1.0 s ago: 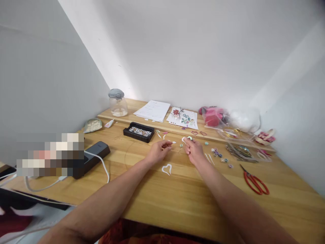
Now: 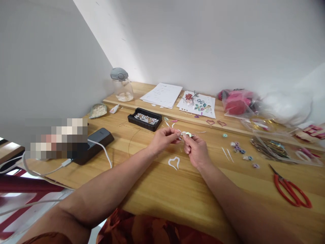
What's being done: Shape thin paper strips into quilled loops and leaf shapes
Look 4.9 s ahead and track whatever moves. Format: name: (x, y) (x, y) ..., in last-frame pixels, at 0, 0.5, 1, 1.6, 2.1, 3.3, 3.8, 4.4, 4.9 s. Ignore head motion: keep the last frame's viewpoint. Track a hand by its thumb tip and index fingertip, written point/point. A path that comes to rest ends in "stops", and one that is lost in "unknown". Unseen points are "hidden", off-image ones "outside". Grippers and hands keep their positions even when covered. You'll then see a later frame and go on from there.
green and white curved paper strip piece on thin wire: (186, 134) (186, 134) (188, 134) (186, 134) (186, 134) (184, 132) (183, 131) (182, 143) (182, 147)
left hand: (182, 134)/(180, 134) (182, 133)/(179, 136) (171, 122)/(176, 121) (181, 135)/(181, 135) (181, 136)/(179, 137) (181, 134)/(178, 135) (179, 133)/(177, 134) (177, 143)/(178, 144) (177, 146)/(178, 146)
right hand: (183, 135)/(186, 140) (183, 135)/(187, 139) (185, 133)/(190, 138) (183, 135)/(187, 139) (182, 136)/(186, 140) (182, 136)/(185, 139) (181, 139)/(180, 140) (184, 141)/(182, 142) (184, 140)/(185, 141)

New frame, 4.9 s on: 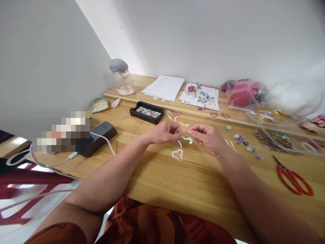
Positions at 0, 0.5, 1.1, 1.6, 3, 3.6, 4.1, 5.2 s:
green and white curved paper strip piece on thin wire: (186, 139) (189, 135) (182, 124) (186, 138) (185, 137) (186, 126) (184, 126) (187, 125)
left hand: (181, 138)/(182, 138) (185, 135)/(184, 135) (178, 125)/(175, 126) (181, 137)/(182, 137) (179, 136)/(181, 136) (184, 127)/(181, 128) (179, 127)/(177, 128) (185, 127)/(182, 128)
right hand: (188, 132)/(188, 133) (186, 133)/(186, 133) (185, 136)/(181, 136) (188, 133)/(186, 132) (187, 133)/(185, 132) (184, 132)/(186, 133) (186, 136)/(179, 132) (184, 132)/(186, 133)

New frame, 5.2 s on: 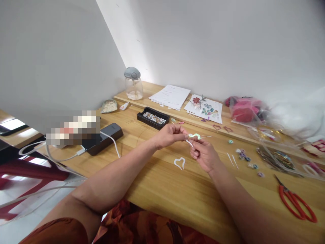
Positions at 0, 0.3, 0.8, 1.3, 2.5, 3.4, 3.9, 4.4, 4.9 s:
green and white curved paper strip piece on thin wire: (192, 136) (191, 134) (189, 135) (189, 148) (193, 135) (198, 135) stops
left hand: (190, 137)/(187, 137) (188, 134)/(185, 135) (184, 135)/(183, 137) (184, 144)/(185, 145) (192, 136)/(187, 136) (178, 123)/(179, 127) (194, 140)/(190, 137) stops
right hand: (189, 141)/(190, 143) (188, 143)/(186, 142) (188, 145)/(185, 139) (189, 143)/(189, 142) (189, 139)/(192, 139) (197, 136)/(198, 140) (193, 137)/(193, 140) stops

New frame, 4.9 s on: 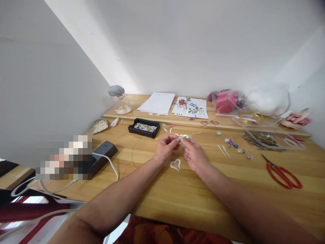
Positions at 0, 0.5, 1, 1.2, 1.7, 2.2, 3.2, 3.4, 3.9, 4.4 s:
right hand: (180, 138)/(183, 141) (181, 138)/(183, 141) (178, 140)/(178, 140) (178, 140)/(178, 140) (178, 139)/(180, 142) (179, 139)/(182, 142) (177, 141)/(177, 142) (177, 141)/(178, 142) (177, 140)/(179, 143) (175, 144)/(175, 146)

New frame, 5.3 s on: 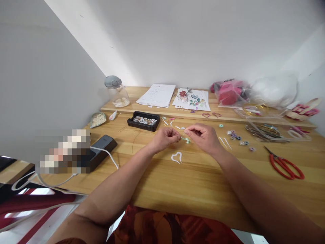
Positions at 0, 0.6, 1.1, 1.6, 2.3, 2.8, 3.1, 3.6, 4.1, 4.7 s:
green and white curved paper strip piece on thin wire: (184, 139) (183, 129) (177, 127) (187, 140) (179, 128) (186, 139) (185, 136) (182, 130) stops
left hand: (182, 138)/(180, 138) (180, 129)/(179, 131) (175, 126)/(173, 128) (184, 137)/(182, 138) (176, 127)/(174, 129) (183, 137)/(180, 137) (182, 135)/(180, 136) (179, 129)/(177, 131) (177, 128)/(174, 129) (175, 128)/(172, 129)
right hand: (187, 131)/(185, 133) (181, 133)/(182, 134) (177, 138)/(177, 139) (186, 131)/(186, 132) (178, 137)/(180, 140) (186, 131)/(185, 132) (184, 132)/(185, 132) (180, 136)/(182, 137) (188, 132)/(188, 133) (192, 127)/(190, 128)

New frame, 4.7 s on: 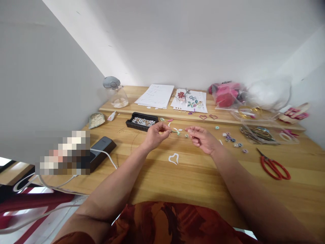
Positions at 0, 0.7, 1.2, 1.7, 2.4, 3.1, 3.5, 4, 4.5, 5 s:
green and white curved paper strip piece on thin wire: (177, 132) (177, 133) (176, 130) (176, 129) (181, 135) (184, 145) (183, 140) (177, 131) (178, 139) (181, 138)
left hand: (172, 131)/(170, 131) (173, 131)/(170, 132) (171, 128)/(170, 130) (173, 129)/(171, 132) (177, 133)/(178, 136) (181, 143)/(179, 143) (180, 139)/(177, 140) (174, 130)/(172, 132) (177, 140)/(175, 139) (178, 137)/(177, 138)
right hand: (189, 131)/(187, 131) (198, 124)/(195, 123) (181, 136)/(181, 138) (178, 141)/(177, 141) (179, 138)/(180, 137) (182, 139)/(184, 140) (179, 139)/(181, 140) (175, 141)/(175, 142) (179, 139)/(178, 139) (179, 140)/(180, 139)

